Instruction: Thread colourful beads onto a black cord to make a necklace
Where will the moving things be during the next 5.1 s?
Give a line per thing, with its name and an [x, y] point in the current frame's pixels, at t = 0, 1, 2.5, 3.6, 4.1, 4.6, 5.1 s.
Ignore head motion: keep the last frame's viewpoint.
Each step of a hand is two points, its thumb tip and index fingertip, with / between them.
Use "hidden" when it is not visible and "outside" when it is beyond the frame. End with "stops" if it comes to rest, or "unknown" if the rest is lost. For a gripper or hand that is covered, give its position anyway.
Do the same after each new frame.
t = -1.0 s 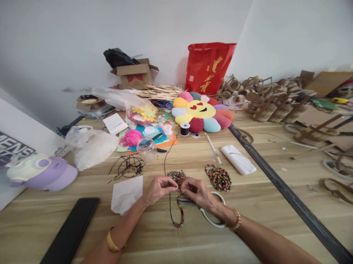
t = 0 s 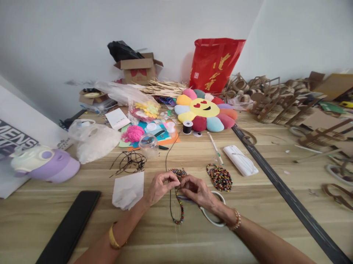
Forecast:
left hand: [180, 183]/[178, 185] [171, 179]/[169, 181] [175, 182]/[174, 184] [168, 175]/[170, 177] [170, 176]/[171, 178] [174, 176]/[173, 175] [174, 178]/[174, 177]
right hand: [180, 191]/[181, 188] [196, 204]/[196, 203] [176, 183]/[176, 186] [178, 178]/[178, 179] [179, 177]/[179, 181] stops

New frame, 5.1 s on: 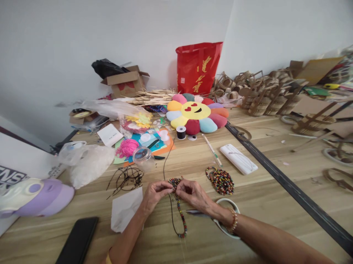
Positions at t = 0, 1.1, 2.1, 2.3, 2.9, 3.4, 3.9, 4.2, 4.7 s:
left hand: [173, 190]/[172, 189] [176, 196]/[173, 194] [172, 191]/[171, 194] [173, 190]/[172, 194] [166, 185]/[168, 186] [169, 187]/[171, 187] stops

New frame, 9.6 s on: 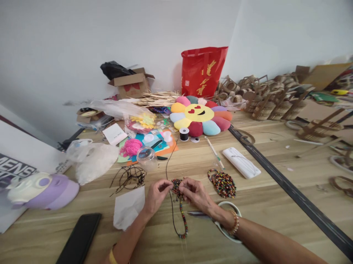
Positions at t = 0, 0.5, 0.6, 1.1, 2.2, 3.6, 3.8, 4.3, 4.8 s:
left hand: [173, 185]/[173, 187] [171, 190]/[175, 190] [170, 189]/[174, 189] [171, 188]/[174, 189] [175, 191]/[173, 189] [177, 196]/[174, 193] [178, 195]/[174, 195] [175, 190]/[173, 193] [176, 189]/[174, 189]
right hand: [179, 187]/[181, 191] [178, 188]/[181, 191] [178, 188]/[181, 191] [178, 187]/[181, 191] [177, 193]/[180, 197] [175, 196]/[179, 193] [176, 195]/[180, 192] [177, 196]/[179, 195] [178, 191]/[180, 194]

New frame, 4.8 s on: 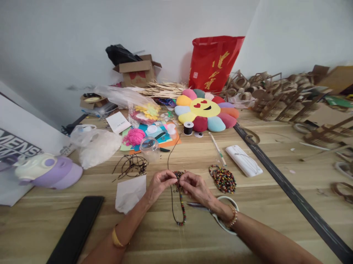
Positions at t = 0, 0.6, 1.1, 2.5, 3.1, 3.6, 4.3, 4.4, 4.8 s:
black cord strung with colourful beads: [184, 217] [183, 216] [183, 217] [178, 224] [179, 220] [180, 218] [177, 218] stops
left hand: [177, 180]/[176, 180] [180, 215]/[182, 215] [176, 220]/[172, 226] [167, 203]/[172, 207] [168, 187]/[171, 190] [173, 188]/[175, 191] [174, 183]/[176, 184] [176, 183]/[177, 183] [177, 181]/[178, 183]
right hand: [180, 182]/[182, 185] [180, 188]/[183, 190] [180, 186]/[183, 188] [177, 200]/[178, 202] [182, 193]/[184, 196] [187, 188]/[189, 192] [186, 189]/[190, 193] stops

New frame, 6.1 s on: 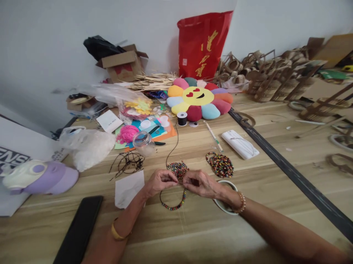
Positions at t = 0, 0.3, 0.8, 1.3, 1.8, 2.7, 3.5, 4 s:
left hand: [179, 186]/[177, 183] [179, 187]/[177, 183] [179, 187]/[177, 184] [182, 189]/[179, 186] [183, 182]/[181, 184] [181, 180]/[180, 181] stops
right hand: [185, 185]/[185, 189] [185, 186]/[184, 190] [185, 187]/[183, 190] [182, 188]/[183, 189] [182, 184]/[183, 182] [181, 181]/[184, 184] [183, 176]/[186, 179] [183, 176]/[186, 179]

